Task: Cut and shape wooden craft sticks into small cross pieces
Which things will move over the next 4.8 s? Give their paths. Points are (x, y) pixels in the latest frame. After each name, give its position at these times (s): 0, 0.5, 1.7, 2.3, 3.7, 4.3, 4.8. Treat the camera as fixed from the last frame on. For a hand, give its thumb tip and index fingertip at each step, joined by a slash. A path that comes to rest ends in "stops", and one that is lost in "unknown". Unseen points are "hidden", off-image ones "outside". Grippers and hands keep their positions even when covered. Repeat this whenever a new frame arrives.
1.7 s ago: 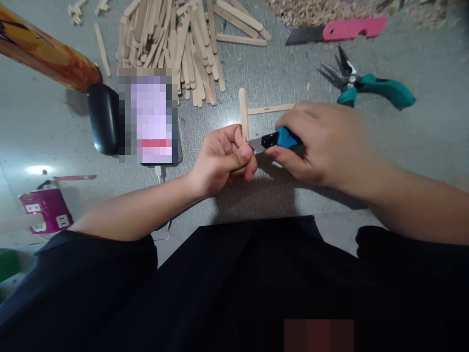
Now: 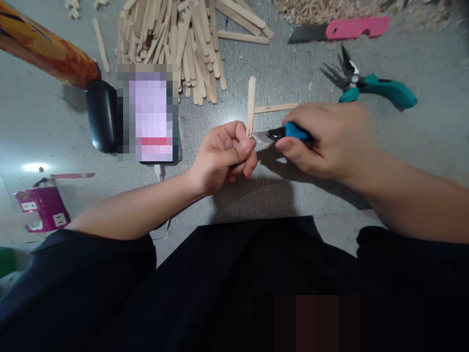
blue and black utility knife: (293, 131) (292, 135) (292, 140) (292, 146) (290, 142) (293, 137) (294, 135)
wooden craft stick: (251, 110) (252, 115) (257, 118) (258, 125) (257, 120) (256, 116) (255, 114)
left hand: (266, 140)/(243, 149) (270, 144)/(241, 152) (266, 148)/(242, 150) (267, 157)/(242, 156) (266, 158)/(245, 151) (267, 151)/(243, 152) (266, 145)/(245, 151)
right hand: (274, 142)/(279, 137) (272, 142)/(279, 145) (268, 149)/(284, 146) (267, 153)/(286, 158) (260, 157)/(271, 136) (269, 146)/(277, 139) (269, 143)/(280, 139)

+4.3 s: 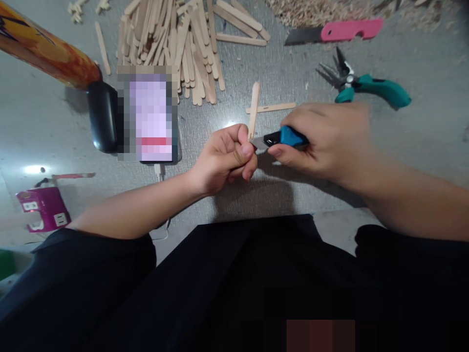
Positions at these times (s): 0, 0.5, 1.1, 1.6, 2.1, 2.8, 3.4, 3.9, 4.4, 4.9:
blue and black utility knife: (290, 136) (291, 134) (289, 145) (288, 140) (293, 138) (294, 132) (286, 149) (299, 131) (296, 129) (295, 129)
wooden craft stick: (254, 115) (253, 114) (256, 125) (266, 120) (265, 122) (257, 112) (264, 132) (259, 114) (262, 111) (266, 114)
left hand: (264, 149)/(242, 150) (263, 142)/(243, 150) (274, 157)/(242, 157) (274, 153)/(245, 152) (270, 152)/(245, 149) (269, 142)/(246, 144) (280, 164)/(240, 158) (272, 141)/(244, 145) (273, 137)/(241, 144) (269, 140)/(245, 132)
right hand: (266, 144)/(275, 139) (266, 142)/(278, 139) (264, 151)/(298, 158) (263, 146)/(297, 154) (275, 145)/(308, 153) (272, 141)/(301, 142) (262, 157)/(293, 155) (276, 140)/(306, 139) (269, 137)/(308, 137) (268, 135)/(306, 138)

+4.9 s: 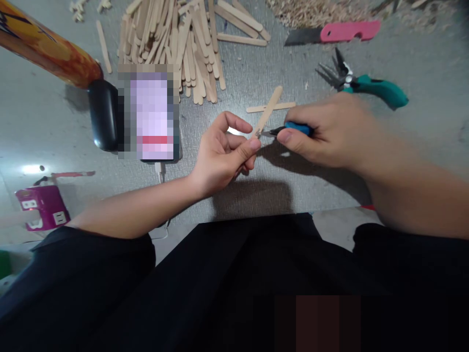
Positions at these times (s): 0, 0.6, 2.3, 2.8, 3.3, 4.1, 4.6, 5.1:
blue and black utility knife: (295, 127) (292, 133) hidden hidden (312, 133) (296, 137) (300, 129) (307, 131)
wooden craft stick: (267, 112) (269, 120) (282, 137) (282, 136) (287, 137) (285, 146) (276, 116) (285, 133)
left hand: (270, 138)/(246, 130) (260, 149)/(246, 117) (269, 160)/(257, 136) (270, 163)/(260, 138) (277, 151)/(257, 151) (273, 153)/(251, 156) (276, 140)/(255, 152) (274, 141)/(261, 151)
right hand: (268, 134)/(306, 136) (268, 139)/(294, 146) unknown

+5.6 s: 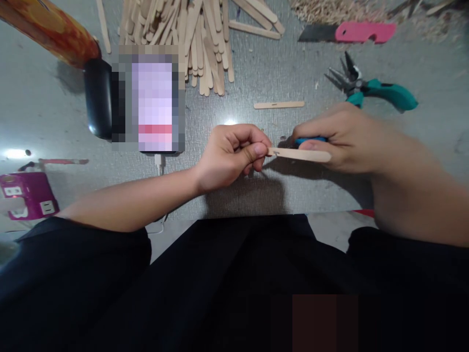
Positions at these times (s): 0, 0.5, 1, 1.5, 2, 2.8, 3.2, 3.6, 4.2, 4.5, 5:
blue and black utility knife: (309, 140) (306, 136) (307, 136) (310, 124) (369, 99) (304, 161) (292, 158) (286, 159) (390, 75) (313, 146) (308, 164)
wooden craft stick: (296, 154) (293, 147) (294, 146) (292, 108) (292, 128) (283, 118) (278, 121) (275, 136) (280, 104) (274, 103) (276, 119)
left hand: (290, 144)/(264, 155) (287, 142)/(258, 155) (287, 138)/(258, 153) (286, 128)/(260, 142) (282, 152)/(260, 163) (274, 148)/(260, 160) (269, 152)/(259, 162) (269, 152)/(256, 166) (267, 131)/(264, 146) (263, 130)/(257, 147) (254, 137)/(249, 151)
right hand: (292, 149)/(314, 155) (285, 156)/(307, 148) (290, 150)/(303, 145) (298, 145)/(303, 139) (298, 114)/(298, 117) (279, 147)/(270, 139) (277, 146)/(270, 142) (277, 137)/(275, 142) (289, 121)/(281, 107) (285, 130)/(280, 129) (273, 137)/(264, 146)

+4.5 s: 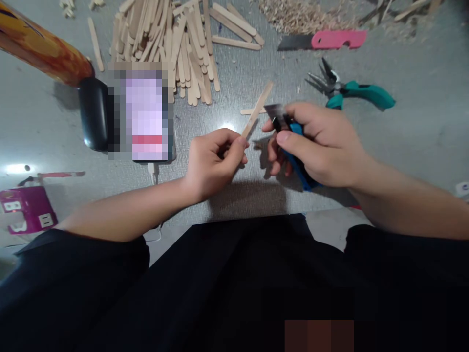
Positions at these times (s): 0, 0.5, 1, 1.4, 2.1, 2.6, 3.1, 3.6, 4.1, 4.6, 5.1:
blue and black utility knife: (295, 149) (292, 166) (296, 172) (302, 177) (307, 178) (308, 178) (307, 175) (311, 171) (306, 170) stops
wooden craft stick: (256, 110) (260, 125) (262, 122) (260, 127) (260, 127) (261, 121) (264, 119) (272, 112) (269, 111) (269, 111) (265, 114)
left hand: (248, 135)/(246, 152) (242, 143)/(237, 156) (245, 147)/(241, 158) (246, 149)/(243, 155) (252, 145)/(249, 159) (249, 138)/(251, 151) (250, 139)/(251, 149) (256, 132)/(252, 146) (258, 134)/(256, 141) (255, 129)/(252, 142) (254, 135)/(251, 145)
right hand: (267, 135)/(264, 134) (258, 142)/(251, 151) (262, 148)/(250, 148) (254, 144)/(249, 157) (257, 146)/(255, 151) (254, 145)/(249, 148) (257, 145)/(254, 149) (262, 143)/(261, 151) (258, 140)/(253, 146) (261, 140)/(258, 148) (261, 136)/(254, 143)

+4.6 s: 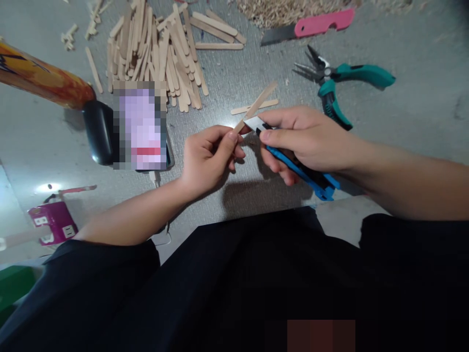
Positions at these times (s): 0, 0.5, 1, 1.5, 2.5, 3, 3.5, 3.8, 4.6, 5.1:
blue and black utility knife: (295, 162) (293, 160) (291, 160) (296, 164) (304, 75) (289, 88) (275, 86) (265, 85) stops
wooden craft stick: (254, 109) (252, 111) (251, 110) (253, 114) (251, 109) (240, 107) (236, 101) (225, 89) (220, 98) (231, 103)
wooden craft stick: (254, 107) (254, 107) (254, 107) (254, 107) (254, 107) (254, 107) (251, 110) (248, 105) (243, 112) (241, 121)
left hand: (241, 128)/(244, 141) (242, 134)/(244, 143) (239, 134)/(241, 146) (243, 139)/(246, 146) (238, 122)/(237, 140) (229, 115)/(219, 124) (221, 115)/(210, 127) (221, 118)/(206, 124) (234, 127)/(217, 131) (239, 138)/(216, 139)
right hand: (250, 138)/(248, 146) (250, 134)/(245, 142) (245, 138)/(242, 141) (242, 142)/(251, 149) (281, 85)/(275, 65) (272, 96)/(260, 94) (267, 97)/(265, 108) (268, 110)/(266, 112) (261, 111)/(271, 116) (269, 116)/(268, 125)

